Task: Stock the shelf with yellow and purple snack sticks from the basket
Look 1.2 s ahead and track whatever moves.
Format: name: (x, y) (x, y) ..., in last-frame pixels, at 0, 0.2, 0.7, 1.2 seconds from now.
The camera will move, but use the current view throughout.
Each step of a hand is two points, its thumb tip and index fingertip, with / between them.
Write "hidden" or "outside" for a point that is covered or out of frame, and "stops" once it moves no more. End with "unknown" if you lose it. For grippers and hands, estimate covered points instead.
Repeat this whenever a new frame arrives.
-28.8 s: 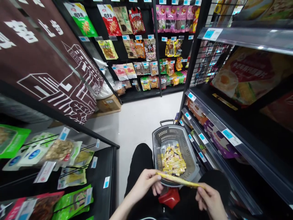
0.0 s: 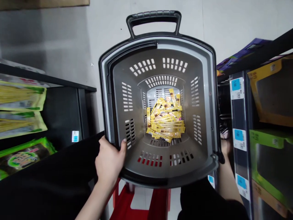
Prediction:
gray plastic shopping basket: (160, 111) (162, 111) (157, 122) (144, 137)
bunch of dark purple snack sticks: (224, 131) (222, 129) outside hidden
left hand: (125, 139)/(109, 137) (124, 138)/(108, 137) (115, 140)/(106, 137) (103, 146)/(104, 142)
right hand: (222, 132)/(225, 133) (218, 131)/(224, 128) (264, 194)/(273, 184) unknown

